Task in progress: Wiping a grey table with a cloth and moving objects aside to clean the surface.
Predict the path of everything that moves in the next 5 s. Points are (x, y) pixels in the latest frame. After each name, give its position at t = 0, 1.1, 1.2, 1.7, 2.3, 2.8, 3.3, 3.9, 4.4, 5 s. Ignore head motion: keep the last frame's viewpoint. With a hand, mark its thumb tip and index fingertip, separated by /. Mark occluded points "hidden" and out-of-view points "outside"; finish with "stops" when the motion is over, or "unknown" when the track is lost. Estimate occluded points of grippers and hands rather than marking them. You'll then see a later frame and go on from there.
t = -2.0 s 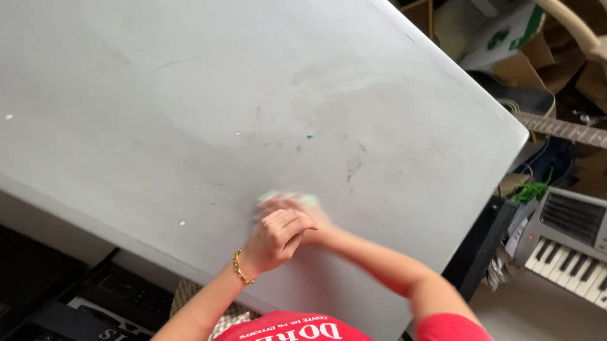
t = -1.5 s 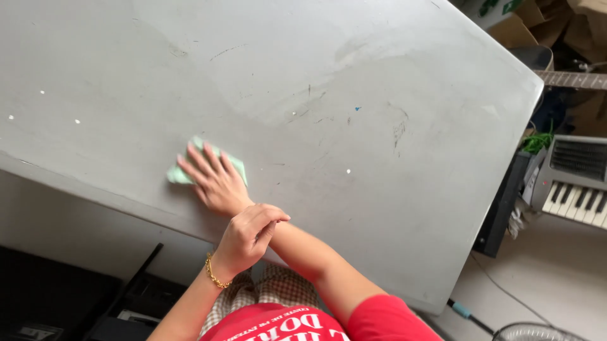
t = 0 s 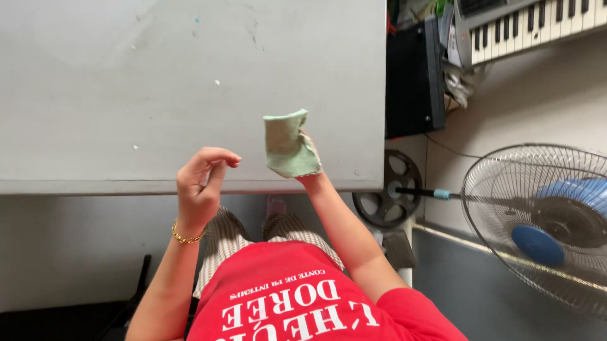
light green cleaning cloth: (289, 144) (46, 162) outside outside outside outside outside outside (74, 5) (199, 10)
left hand: (226, 162)/(235, 159) outside outside outside outside outside outside outside outside outside
right hand: (297, 129)/(285, 123) (63, 187)/(31, 186) (6, 179)/outside outside outside outside outside outside (56, 5)/outside outside/(214, 2)

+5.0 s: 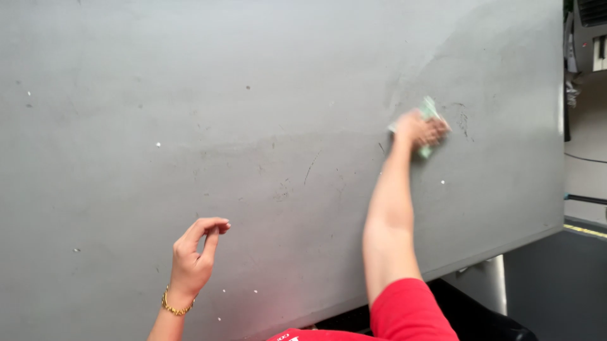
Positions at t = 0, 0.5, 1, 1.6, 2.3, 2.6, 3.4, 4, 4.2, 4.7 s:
light green cleaning cloth: (424, 127) (290, 83) (230, 41) (468, 26) (329, 11) (76, 183) (54, 104) outside outside outside
left hand: (217, 229)/(225, 224) (247, 176)/(254, 170) (254, 145)/(262, 138) (217, 145)/(223, 140) (153, 206)/(159, 200) (122, 212)/(125, 203) outside outside outside outside
right hand: (410, 110)/(439, 118) (274, 114)/(285, 79) (214, 56)/(228, 19) (464, 3)/(486, 1) (303, 1)/outside (76, 191)/(39, 165) (64, 135)/(38, 107) outside outside outside

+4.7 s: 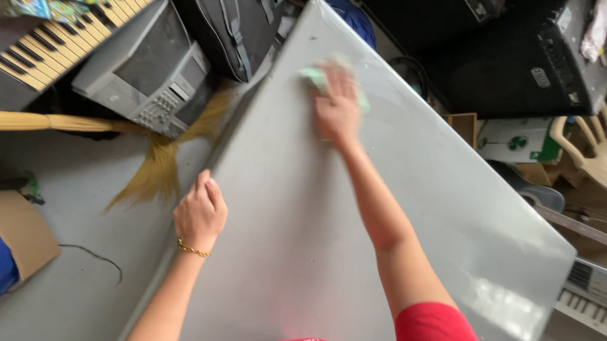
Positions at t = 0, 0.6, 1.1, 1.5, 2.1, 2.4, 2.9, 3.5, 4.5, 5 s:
light green cleaning cloth: (334, 85) (230, 232) (235, 242) (290, 88) (300, 172) (185, 323) (195, 293) (267, 327) (434, 305) (213, 284)
left hand: (212, 183)/(209, 172) (168, 198)/(182, 188) (150, 248)/(165, 234) outside/(131, 326) outside/(118, 327) outside outside outside outside (251, 313)/(247, 293)
right hand: (326, 100)/(330, 71) (240, 224)/(240, 198) (229, 252)/(225, 217) (252, 98)/(255, 80) (293, 170)/(301, 149) outside/(164, 310) (165, 314)/(171, 281) (260, 337)/(262, 317) (426, 296)/(446, 301) (220, 280)/(223, 256)

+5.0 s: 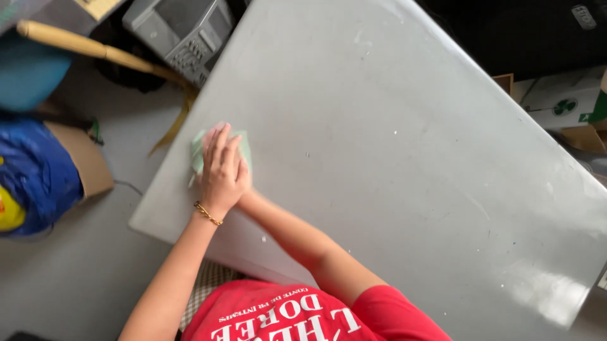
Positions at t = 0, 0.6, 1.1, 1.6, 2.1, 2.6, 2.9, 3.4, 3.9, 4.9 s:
light green cleaning cloth: (220, 153) (406, 80) (457, 88) outside outside (429, 266) (306, 88) (412, 271) (305, 227) (228, 95)
left hand: (245, 160)/(240, 135) (252, 66)/(239, 30) (250, 62)/(240, 26) (245, 60)/(238, 26) (236, 59)/(229, 20) (228, 59)/(224, 30) (238, 98)/(241, 82) (262, 231)/(268, 226) (264, 258)/(273, 256) (87, 199)/(99, 194)
right hand: (227, 155)/(228, 127) (393, 70)/(412, 73) (448, 61)/(466, 69) outside outside (435, 237)/(443, 264) (281, 101)/(313, 87) (404, 256)/(429, 267) (285, 234)/(311, 225) (201, 114)/(222, 81)

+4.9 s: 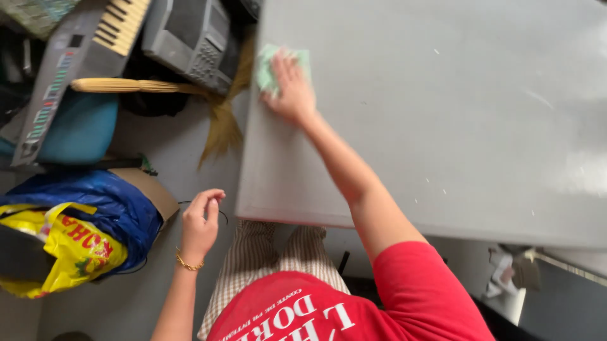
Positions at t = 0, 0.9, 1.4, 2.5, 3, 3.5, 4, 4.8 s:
light green cleaning cloth: (283, 71) (284, 185) (310, 191) (515, 224) (526, 222) (599, 237) outside outside
left hand: (217, 199)/(223, 192) (254, 176)/(261, 174) (320, 184)/(327, 184) (522, 255)/(528, 254) (540, 229)/(541, 229) (593, 263)/(596, 255) outside outside
right hand: (264, 99)/(274, 61) (278, 204)/(274, 183) (296, 203)/(303, 184) (510, 235)/(511, 224) (514, 220)/(527, 211) (591, 232)/(606, 229) outside outside

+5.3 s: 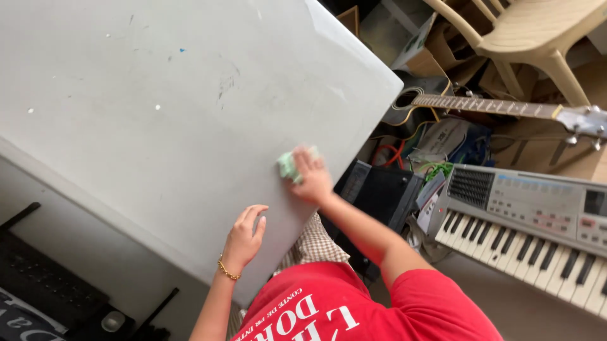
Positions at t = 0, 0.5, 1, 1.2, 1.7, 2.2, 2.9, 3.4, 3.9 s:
light green cleaning cloth: (296, 164) (367, 82) (209, 245) (297, 80) (253, 89) (235, 73) (136, 182) (342, 15) (214, 135)
left hand: (264, 219)/(266, 208) (294, 174)/(299, 169) (248, 222)/(250, 214) (257, 188)/(259, 181) (258, 177)/(260, 169) (223, 171)/(212, 160) (182, 205)/(156, 202) (242, 133)/(232, 120) (256, 100)/(252, 88)
right hand: (295, 186)/(297, 154) (355, 82)/(366, 67) (218, 246)/(190, 246) (295, 99)/(287, 77) (244, 106)/(233, 81) (234, 94)/(227, 69) (145, 189)/(114, 173) (324, 18)/(327, 2) (232, 133)/(206, 122)

